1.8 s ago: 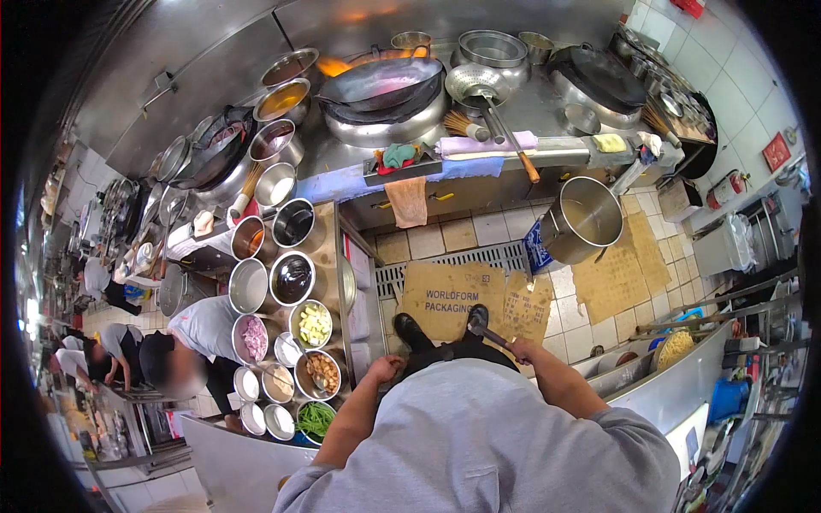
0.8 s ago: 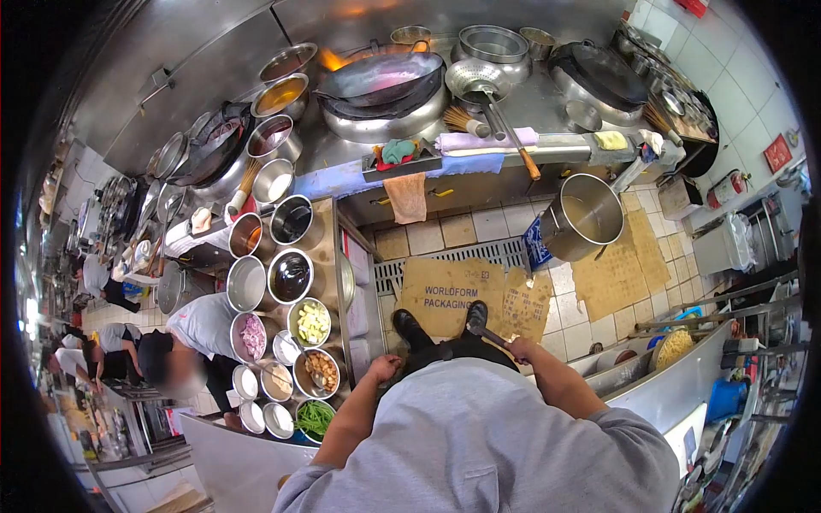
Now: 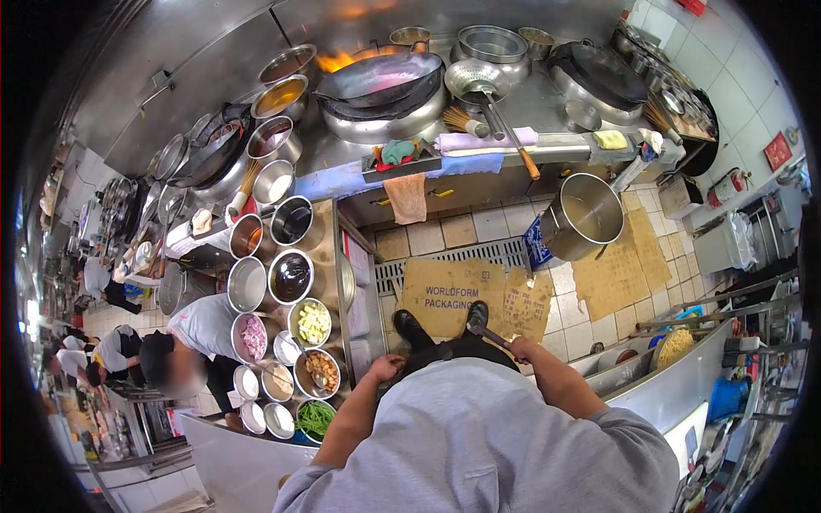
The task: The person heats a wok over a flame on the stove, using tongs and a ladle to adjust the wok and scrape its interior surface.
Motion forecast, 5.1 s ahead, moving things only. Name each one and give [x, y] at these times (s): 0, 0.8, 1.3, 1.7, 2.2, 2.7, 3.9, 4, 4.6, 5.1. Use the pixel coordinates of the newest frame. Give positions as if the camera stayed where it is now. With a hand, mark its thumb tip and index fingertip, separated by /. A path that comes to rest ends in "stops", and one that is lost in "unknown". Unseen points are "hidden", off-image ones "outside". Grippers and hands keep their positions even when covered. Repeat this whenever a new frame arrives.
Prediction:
long metal tongs: [498, 339] [498, 338] [498, 337] [496, 338] [496, 339] [496, 338] [496, 338] [496, 338] [496, 337] [429, 182]
right hand: [504, 341]/[515, 353] [503, 339]/[517, 353] [503, 340]/[517, 353] [504, 339]/[516, 352] [504, 341]/[516, 353] [504, 341]/[516, 354] [504, 339]/[517, 354] [503, 340]/[517, 353] [504, 339]/[516, 352] [460, 211]/[470, 196]

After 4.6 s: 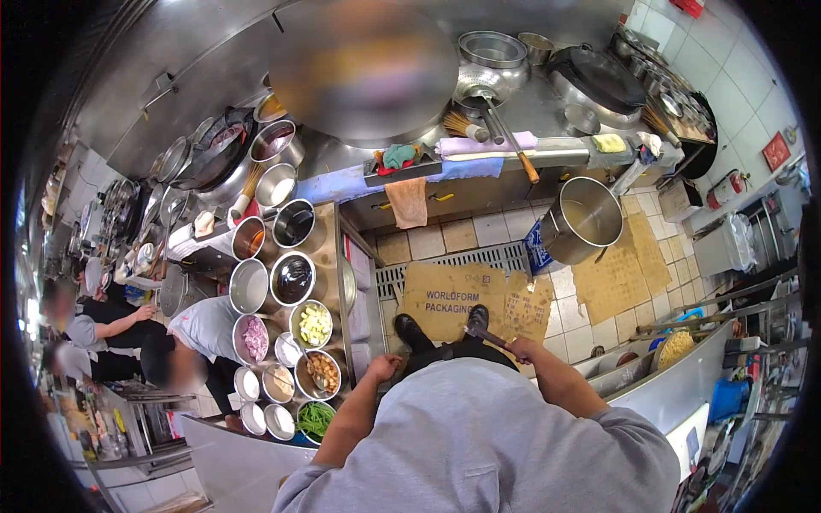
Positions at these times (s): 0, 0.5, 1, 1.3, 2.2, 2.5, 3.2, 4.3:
long metal tongs: [496, 340] [430, 185] [372, 98] [393, 98] [460, 69] [452, 77] [436, 84] [384, 101]
left hand: [398, 359]/[399, 357] [402, 361]/[403, 359] [399, 348]/[401, 348] [399, 331]/[401, 331] [391, 303]/[392, 302] [392, 319]/[391, 317] [386, 325]/[387, 323] [382, 322]/[385, 320]
right hand: [505, 341]/[516, 354] [460, 214]/[470, 199] [381, 101]/[386, 97] [418, 97]/[419, 93] [487, 67]/[480, 59] [479, 75]/[472, 68] [469, 82]/[468, 74] [396, 121]/[403, 132]

